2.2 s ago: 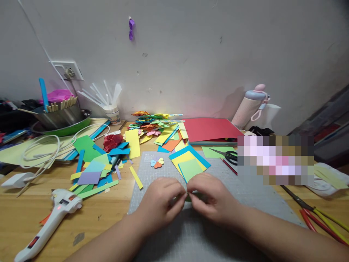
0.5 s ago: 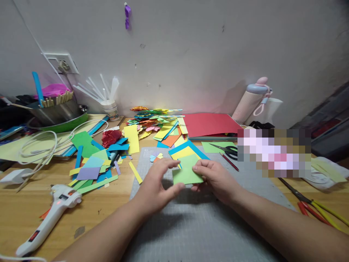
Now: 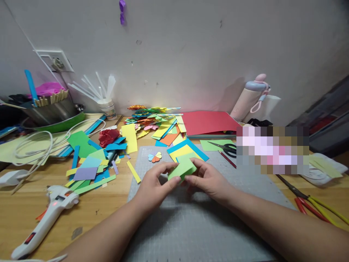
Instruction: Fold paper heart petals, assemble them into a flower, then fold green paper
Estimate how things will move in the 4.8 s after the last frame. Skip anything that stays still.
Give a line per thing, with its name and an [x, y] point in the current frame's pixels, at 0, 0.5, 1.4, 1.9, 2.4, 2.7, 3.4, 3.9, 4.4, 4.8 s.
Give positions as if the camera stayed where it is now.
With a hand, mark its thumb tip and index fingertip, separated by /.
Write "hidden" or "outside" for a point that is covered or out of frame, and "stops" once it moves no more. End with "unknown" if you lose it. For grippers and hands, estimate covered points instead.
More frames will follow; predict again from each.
light green paper square: [183, 170] [184, 175] [182, 184] [184, 190] [185, 187] stops
left hand: [180, 177]/[180, 167] [175, 175]/[178, 172] [173, 192]/[175, 197] [180, 202]/[180, 209] [177, 192]/[172, 200] [176, 191]/[170, 199] [176, 190]/[174, 191] [181, 190]/[185, 196] stops
right hand: [184, 177]/[182, 169] [190, 175]/[184, 159] [197, 190]/[188, 190] [194, 202]/[198, 207] [196, 189]/[202, 192] [196, 188]/[200, 192] [196, 188]/[201, 193] [194, 187]/[196, 191] [192, 204]/[186, 204] [191, 205]/[189, 209]

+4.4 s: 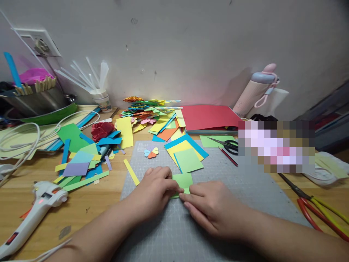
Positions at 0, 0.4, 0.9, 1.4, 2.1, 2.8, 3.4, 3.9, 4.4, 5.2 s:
left hand: [176, 190]/[180, 195] [177, 191]/[181, 194] [175, 190]/[181, 194] [178, 217]/[185, 200] [164, 206]/[165, 213] [180, 198]/[180, 196] [186, 186]/[177, 183] [179, 177]/[175, 186] [174, 204]/[176, 212] [174, 233]/[184, 203]
right hand: [189, 205]/[182, 204] [187, 206]/[185, 209] [199, 195]/[214, 213] [193, 202]/[194, 207] [194, 195]/[207, 211] [194, 189]/[203, 197] [194, 207]/[188, 200] [198, 202]/[190, 205] [191, 207]/[187, 205] [189, 188]/[193, 194]

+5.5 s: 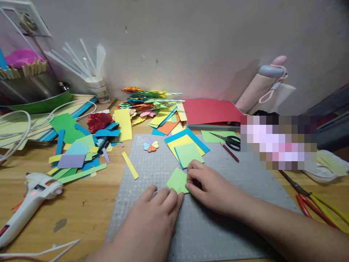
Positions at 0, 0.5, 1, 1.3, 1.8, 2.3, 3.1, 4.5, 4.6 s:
left hand: [174, 225]/[182, 198] [177, 222]/[181, 203] [174, 226]/[184, 197] [178, 218]/[183, 198] [176, 218]/[184, 197] [178, 215]/[184, 196] [176, 208]/[186, 195] [179, 207]/[180, 206] [178, 209]/[179, 207]
right hand: [189, 182]/[193, 189] [189, 181]/[194, 189] [190, 183]/[193, 189] [189, 183]/[192, 189] [189, 183]/[192, 189] [189, 183]/[194, 190] [191, 190]/[188, 195] [195, 195]/[201, 207] [195, 196]/[202, 208]

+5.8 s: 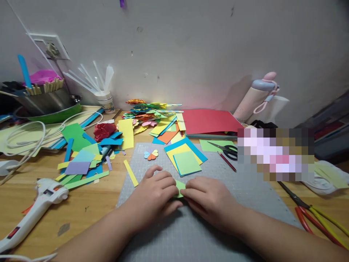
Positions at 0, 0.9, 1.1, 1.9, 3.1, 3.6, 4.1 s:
left hand: [180, 198]/[177, 198] [175, 213]/[179, 220] [175, 215]/[177, 223] [173, 197]/[170, 198] [170, 194]/[168, 198] stops

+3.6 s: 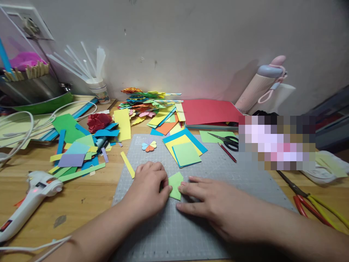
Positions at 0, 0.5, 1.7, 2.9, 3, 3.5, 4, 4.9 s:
left hand: [169, 185]/[166, 189] [169, 186]/[166, 189] [169, 187]/[167, 185] [169, 188]/[167, 185] [171, 189]/[167, 185] [172, 196]/[172, 201] [164, 207]/[176, 198] [164, 215]/[172, 207]

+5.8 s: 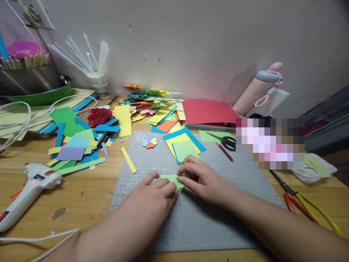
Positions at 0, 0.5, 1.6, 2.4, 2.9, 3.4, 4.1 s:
light green paper square: [173, 181] [175, 181] [184, 182] [189, 175] [180, 176] [177, 184] [177, 186]
left hand: [169, 197]/[179, 199] [168, 202]/[177, 198] [177, 184]/[180, 185] [188, 197]/[179, 175] [175, 181]/[171, 188] [173, 190]/[167, 197] [175, 195]/[174, 195]
right hand: [182, 180]/[180, 183] [186, 187]/[207, 202] [191, 180]/[190, 183] [188, 180]/[189, 185] [189, 186]/[184, 181] [185, 189]/[187, 196] [183, 193]/[186, 197]

